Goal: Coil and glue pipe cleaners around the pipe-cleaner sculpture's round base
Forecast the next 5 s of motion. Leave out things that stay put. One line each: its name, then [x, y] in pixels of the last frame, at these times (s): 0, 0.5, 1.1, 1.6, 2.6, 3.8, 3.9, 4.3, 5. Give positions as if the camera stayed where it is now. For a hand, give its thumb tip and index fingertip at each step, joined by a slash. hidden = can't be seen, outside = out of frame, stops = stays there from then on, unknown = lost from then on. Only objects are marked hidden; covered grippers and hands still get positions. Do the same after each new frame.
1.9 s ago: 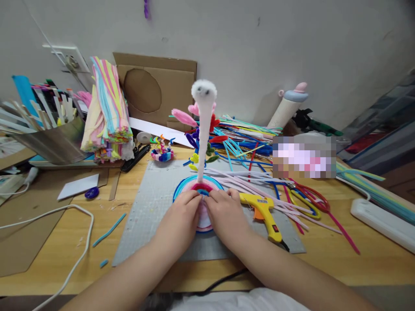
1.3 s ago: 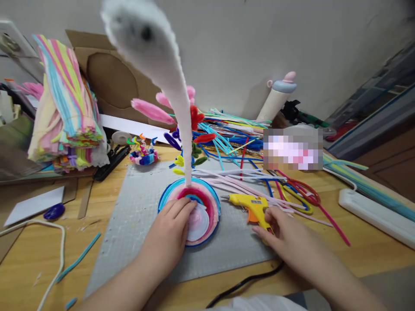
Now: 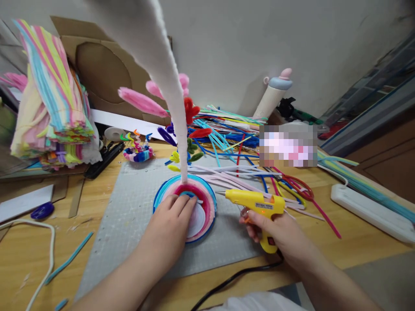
yellow hot glue gun: [265, 208] [236, 206] [228, 200] [235, 205] [265, 204] [259, 209] stops
right hand: [245, 212]/[241, 219] [226, 216]/[219, 209] [217, 209]/[210, 203] [225, 214]/[219, 211] [260, 205]/[259, 222] [217, 218]/[205, 210] [218, 217]/[207, 209] stops

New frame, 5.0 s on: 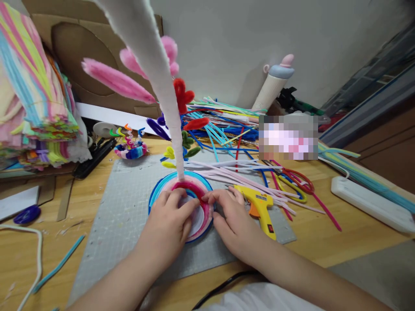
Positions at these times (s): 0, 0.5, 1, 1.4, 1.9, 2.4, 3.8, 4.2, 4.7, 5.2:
pipe-cleaner sculpture with round base: [181, 191] [181, 191] [181, 191] [181, 191] [170, 194] stops
left hand: [188, 212]/[200, 203] [187, 212]/[200, 203] [187, 213]/[200, 204] [185, 214]/[199, 205] [174, 213]/[187, 205] [176, 214]/[190, 207] [168, 207]/[188, 202] [170, 208]/[187, 203] [169, 208]/[187, 204] [166, 212]/[186, 203]
right hand: [218, 214]/[207, 206] [218, 213]/[206, 207] [218, 218]/[206, 207] [215, 226]/[206, 217] [209, 233]/[197, 216] [214, 241]/[199, 225] [217, 240]/[205, 207] [191, 291]/[172, 252] [183, 283]/[165, 248] [216, 232]/[199, 207]

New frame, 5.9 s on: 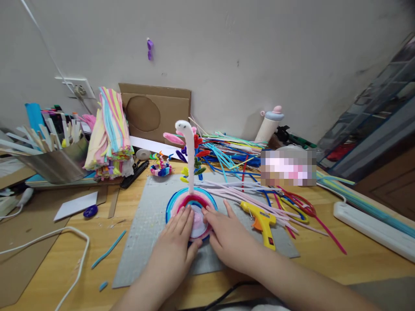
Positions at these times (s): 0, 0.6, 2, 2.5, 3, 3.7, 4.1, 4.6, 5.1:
left hand: [196, 237]/[196, 211] [194, 243]/[198, 212] [206, 240]/[207, 213] [210, 237]/[208, 214] [209, 236]/[208, 213] [202, 227]/[209, 212] [207, 232]/[210, 214] [209, 235]/[211, 212] [206, 222]/[202, 194]
right hand: [210, 232]/[198, 215] [205, 252]/[197, 224] [225, 231]/[214, 222] [226, 234]/[215, 224] [228, 232]/[217, 224] [230, 233]/[220, 226] [231, 233]/[221, 227] [235, 225]/[222, 211] [233, 228]/[222, 213]

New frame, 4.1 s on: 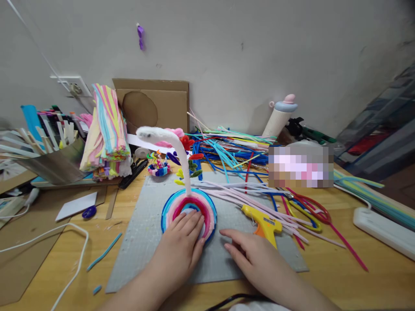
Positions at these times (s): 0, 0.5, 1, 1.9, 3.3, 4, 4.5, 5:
yellow hot glue gun: [267, 225] [267, 225] [267, 225] [267, 225] [267, 226] [255, 234] [127, 226] [141, 207]
left hand: [203, 240]/[207, 220] [204, 244]/[207, 218] [200, 231]/[197, 200] [209, 233]/[205, 206] [186, 259]/[191, 259] [149, 262]/[151, 246] [145, 257]/[149, 242] [124, 229]/[125, 224]
right hand: [228, 244]/[219, 234] [230, 239]/[219, 219] [229, 242]/[219, 221] [226, 246]/[217, 220] [267, 245]/[263, 237] [253, 295]/[247, 277] [144, 309]/[136, 244] [212, 252]/[201, 223]

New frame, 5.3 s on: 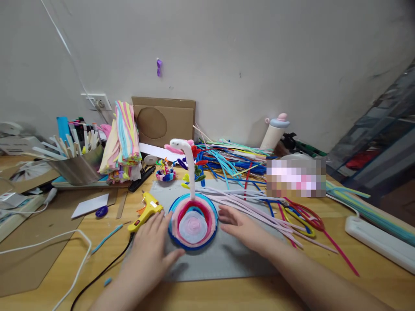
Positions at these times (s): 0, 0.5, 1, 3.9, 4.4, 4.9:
pipe-cleaner sculpture with round base: [193, 208] [199, 198] [200, 192] stops
small bunch of light pink pipe cleaners: hidden hidden hidden [243, 129] [275, 103] [309, 198]
left hand: [175, 244]/[170, 214] [188, 229]/[187, 203] [203, 228]/[203, 231] unknown
right hand: [220, 226]/[215, 207] [214, 211]/[213, 193] [251, 179]/[250, 185] [258, 120]/[259, 122] [298, 109]/[296, 117] [271, 263]/[265, 280]

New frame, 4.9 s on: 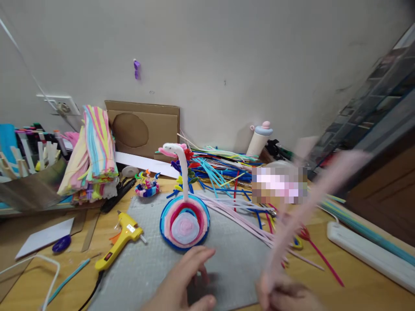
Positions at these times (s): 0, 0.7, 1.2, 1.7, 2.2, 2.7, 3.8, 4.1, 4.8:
small bunch of light pink pipe cleaners: [298, 216] [203, 271] [200, 239] [202, 241] [204, 242] [206, 241] [204, 264] stops
left hand: [212, 303]/[216, 254] [193, 259]/[193, 255] [173, 216]/[173, 216] [153, 216]/[166, 217] [158, 216]/[169, 215] [169, 220]/[164, 228] [151, 214]/[152, 214] [153, 217]/[156, 215] [154, 219]/[159, 215]
right hand: [266, 299]/outside [250, 307]/outside [199, 237]/[203, 245] [200, 240]/[205, 248] [202, 239]/[204, 250] [204, 239]/[205, 249] [215, 220]/[209, 214] [214, 232]/[206, 219] [227, 208]/[230, 218]

